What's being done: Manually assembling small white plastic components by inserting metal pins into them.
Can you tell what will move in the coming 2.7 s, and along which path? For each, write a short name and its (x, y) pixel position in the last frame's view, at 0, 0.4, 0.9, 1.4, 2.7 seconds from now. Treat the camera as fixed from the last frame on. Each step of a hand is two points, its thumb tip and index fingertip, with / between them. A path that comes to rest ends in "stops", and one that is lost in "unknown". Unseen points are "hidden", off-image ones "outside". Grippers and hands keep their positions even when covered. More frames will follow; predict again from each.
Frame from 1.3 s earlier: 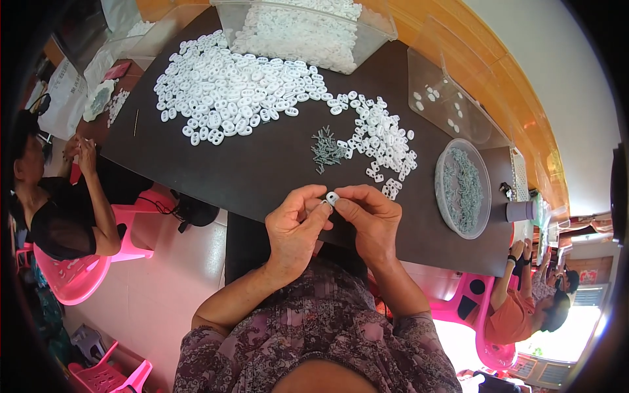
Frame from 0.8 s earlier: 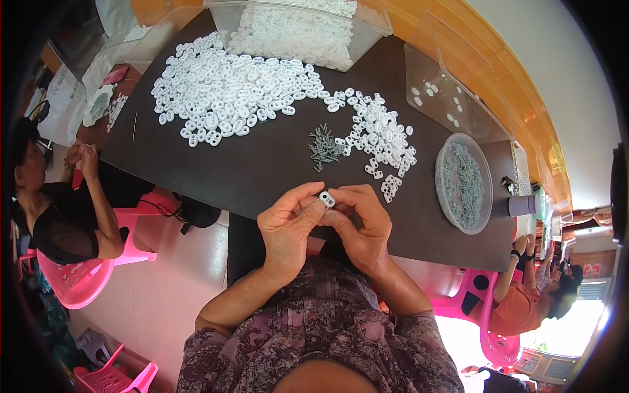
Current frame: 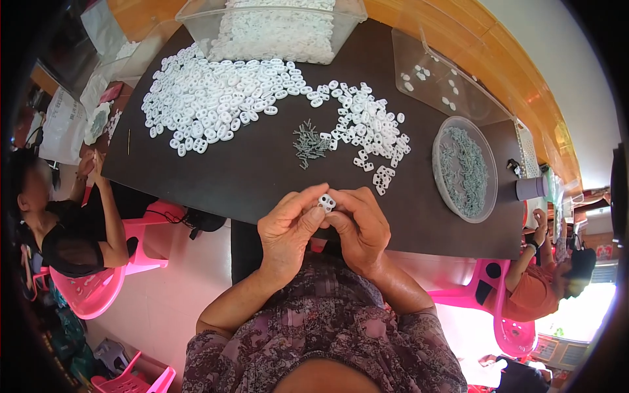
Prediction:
small white plastic component: (326, 202) (333, 207) (338, 207) (346, 214) (341, 201)
left hand: (321, 209)/(323, 188) (326, 210)/(328, 193) (330, 209)/(333, 194) (337, 217)/(339, 205) (331, 203)/(337, 188)
right hand: (328, 213)/(333, 194) (330, 215)/(339, 194) (332, 218)/(345, 197) (341, 218)/(353, 202) (341, 206)/(352, 192)

